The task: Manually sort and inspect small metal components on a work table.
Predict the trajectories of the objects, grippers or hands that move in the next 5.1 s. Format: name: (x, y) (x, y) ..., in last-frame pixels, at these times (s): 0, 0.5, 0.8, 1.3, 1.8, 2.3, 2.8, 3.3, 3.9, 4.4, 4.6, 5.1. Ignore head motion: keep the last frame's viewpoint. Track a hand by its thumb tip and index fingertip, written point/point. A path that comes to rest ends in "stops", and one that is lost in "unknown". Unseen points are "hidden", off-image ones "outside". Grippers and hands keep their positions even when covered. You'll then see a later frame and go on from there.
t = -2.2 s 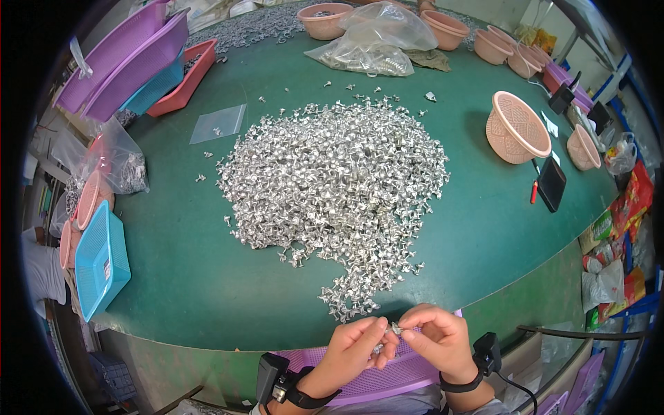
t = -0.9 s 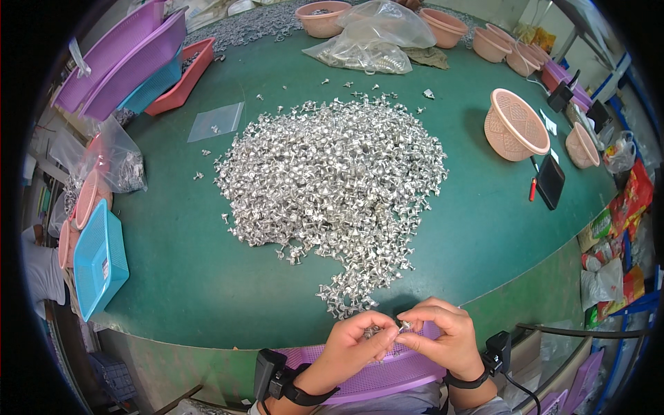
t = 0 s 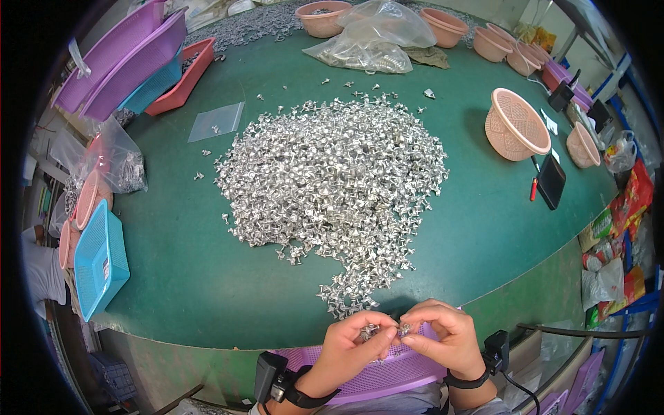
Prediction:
small silver metal component: (408, 267) (408, 267) (408, 267) (408, 267) (399, 327) (399, 333) (398, 336) (396, 339) (395, 339) hidden hidden hidden
small silver metal component: hidden hidden hidden hidden hidden hidden hidden hidden hidden (396, 278) (396, 300) (400, 326)
right hand: (403, 340)/(404, 318) (404, 337)/(404, 317) (403, 337)/(402, 319) (417, 278)/(423, 270) (405, 333)/(411, 323) (406, 335)/(412, 326) (409, 337)/(412, 331) (406, 341)/(410, 334) (406, 344)/(409, 335) (407, 283)/(409, 275) (408, 303)/(407, 294) (403, 332)/(409, 324)

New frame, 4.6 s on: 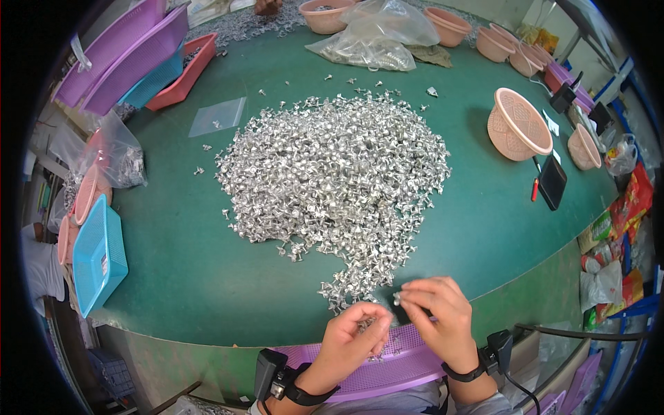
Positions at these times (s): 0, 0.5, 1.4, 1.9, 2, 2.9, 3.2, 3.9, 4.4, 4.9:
handful of small metal components: (366, 325) (370, 334) (371, 338) (369, 344) (369, 344) (373, 334) (365, 326) (371, 334) stops
small silver metal component: (397, 298) (402, 324) (400, 325) (397, 328) (397, 329) hidden hidden hidden hidden hidden
small silver metal component: hidden hidden hidden hidden hidden (389, 282) (401, 286) (402, 322) (402, 327) (401, 328)
left hand: (386, 322)/(389, 319) (393, 333)/(393, 324) (399, 339)/(393, 330) (399, 343)/(391, 337) (399, 344)/(391, 337) (391, 329)/(396, 336) (382, 320)/(387, 323) (387, 329)/(395, 327) stops
right hand: (410, 301)/(409, 292) (405, 330)/(411, 322) (405, 332)/(408, 317) (404, 340)/(407, 323) (404, 340)/(408, 324) (399, 291)/(406, 280) (404, 297)/(410, 283) (403, 334)/(406, 312) (405, 334)/(407, 320) (403, 337)/(405, 324)

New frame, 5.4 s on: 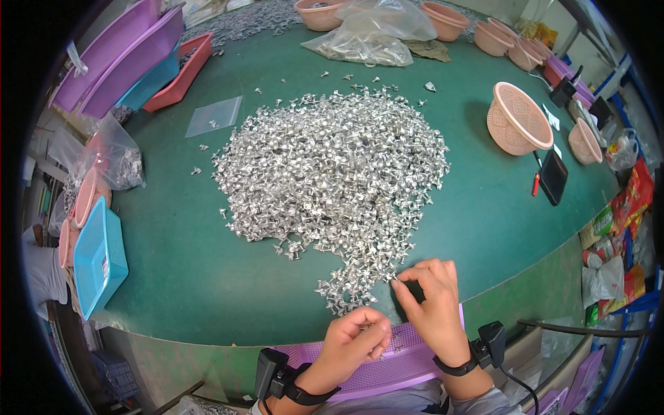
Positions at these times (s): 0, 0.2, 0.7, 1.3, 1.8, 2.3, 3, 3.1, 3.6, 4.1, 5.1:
handful of small metal components: (365, 329) (363, 325) (365, 328) (365, 331) (375, 345) (372, 333) (367, 329) (367, 329) (367, 328) (364, 327) (370, 334)
small silver metal component: (391, 277) (396, 294) (397, 321) (394, 326) hidden hidden hidden hidden hidden hidden hidden
small silver metal component: hidden hidden hidden hidden hidden (409, 267) (399, 324) (399, 325) (399, 327) (391, 329) hidden
small silver metal component: hidden hidden hidden hidden hidden hidden (398, 275) (398, 275) (398, 275) (398, 275) (403, 324)
right hand: (400, 285)/(407, 278) (403, 305)/(412, 296) (400, 334)/(409, 323) unknown

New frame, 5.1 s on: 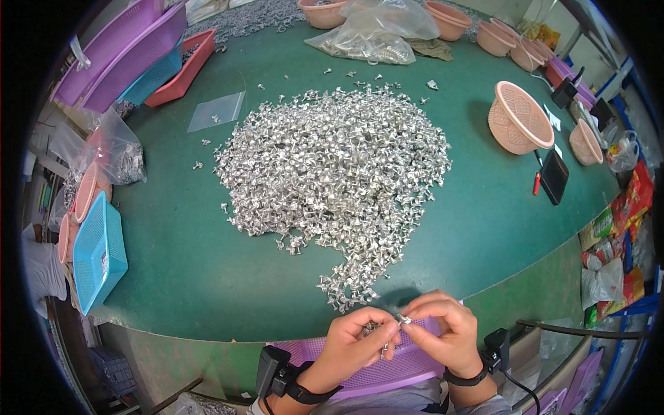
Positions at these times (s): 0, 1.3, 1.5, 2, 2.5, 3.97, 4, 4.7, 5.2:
handful of small metal components: (370, 330) (372, 332) (371, 332) (376, 333) (375, 355) hidden hidden (382, 345) (382, 345)
small silver metal component: (404, 320) (403, 323) (403, 323) (401, 336) hidden hidden hidden hidden hidden
small silver metal component: hidden hidden hidden (373, 295) (373, 294) (399, 335) (399, 335) hidden hidden
small silver metal component: hidden hidden hidden hidden hidden hidden hidden (391, 295) (396, 320)
left hand: (390, 325)/(393, 327) (399, 333)/(396, 323) (398, 333)/(395, 320) (392, 338)/(393, 324) (397, 370)/(407, 360) (386, 344)/(390, 330) (386, 344)/(390, 330) (374, 321)/(378, 312) (382, 324)/(387, 317)
right hand: (406, 327)/(411, 315) (409, 331)/(413, 312) (411, 332)/(413, 315) (415, 334)/(416, 325) (382, 298)/(386, 286) (403, 345)/(409, 324) (403, 345)/(409, 324) (401, 304)/(405, 294) (406, 330)/(409, 317)

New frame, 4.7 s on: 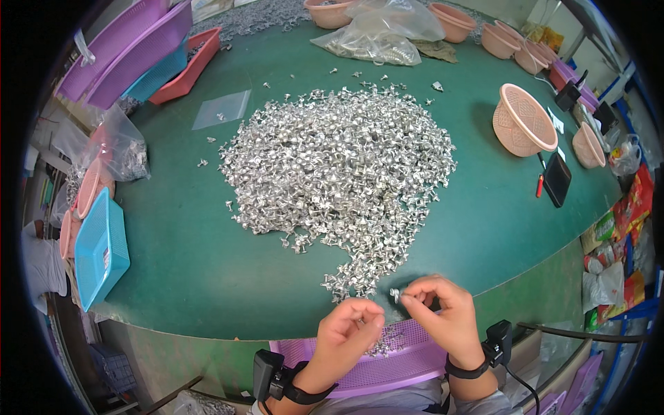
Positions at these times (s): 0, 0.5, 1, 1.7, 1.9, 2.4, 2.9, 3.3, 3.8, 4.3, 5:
small silver metal component: (395, 295) (400, 319) (397, 323) hidden hidden hidden hidden hidden hidden hidden hidden
small silver metal component: hidden hidden hidden (404, 263) (405, 288) (403, 324) (399, 321) (404, 324) (389, 325) hidden hidden
small silver metal component: hidden hidden hidden hidden hidden hidden hidden hidden hidden (400, 279) (400, 319)
left hand: (378, 320)/(382, 312) (387, 323)/(391, 316) (385, 322)/(390, 317) (387, 323)/(395, 322) (382, 317)/(390, 311) (394, 333)/(398, 318) (389, 329)/(390, 316) (392, 330)/(396, 321) (380, 315)/(397, 315) (379, 313)/(390, 309) (391, 324)/(390, 316)
right hand: (405, 304)/(410, 293) (410, 330)/(413, 316) (407, 332)/(410, 323) (407, 273)/(412, 269) (407, 304)/(412, 298) (402, 343)/(405, 330) (400, 333)/(410, 319) (415, 325)/(414, 311) (406, 323)/(407, 317) (405, 290)/(408, 281) (414, 320)/(408, 313)

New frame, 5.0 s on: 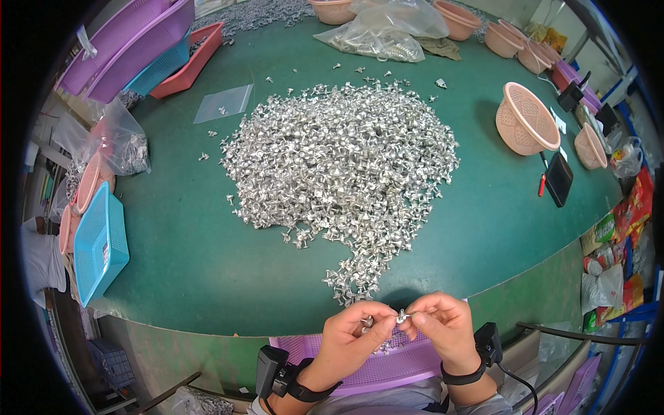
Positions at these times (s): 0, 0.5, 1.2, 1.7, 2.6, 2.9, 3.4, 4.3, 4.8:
small silver metal component: hidden hidden hidden (381, 268) (406, 320) (403, 317) (401, 318) (401, 319) hidden
left hand: (392, 322)/(392, 314) (386, 319)/(389, 313) (379, 309)/(392, 312) (383, 312)/(393, 319) (402, 336)/(399, 322) (400, 333)/(398, 320) (396, 330)/(393, 316) (392, 327)/(391, 314) (377, 317)/(382, 328)
right hand: (416, 318)/(409, 310) (411, 321)/(405, 315) (406, 331)/(404, 315) (392, 281)/(391, 269) (417, 319)/(413, 308) (415, 317)/(411, 304) (410, 322)/(407, 303) (407, 329)/(408, 308) (389, 286)/(394, 277)

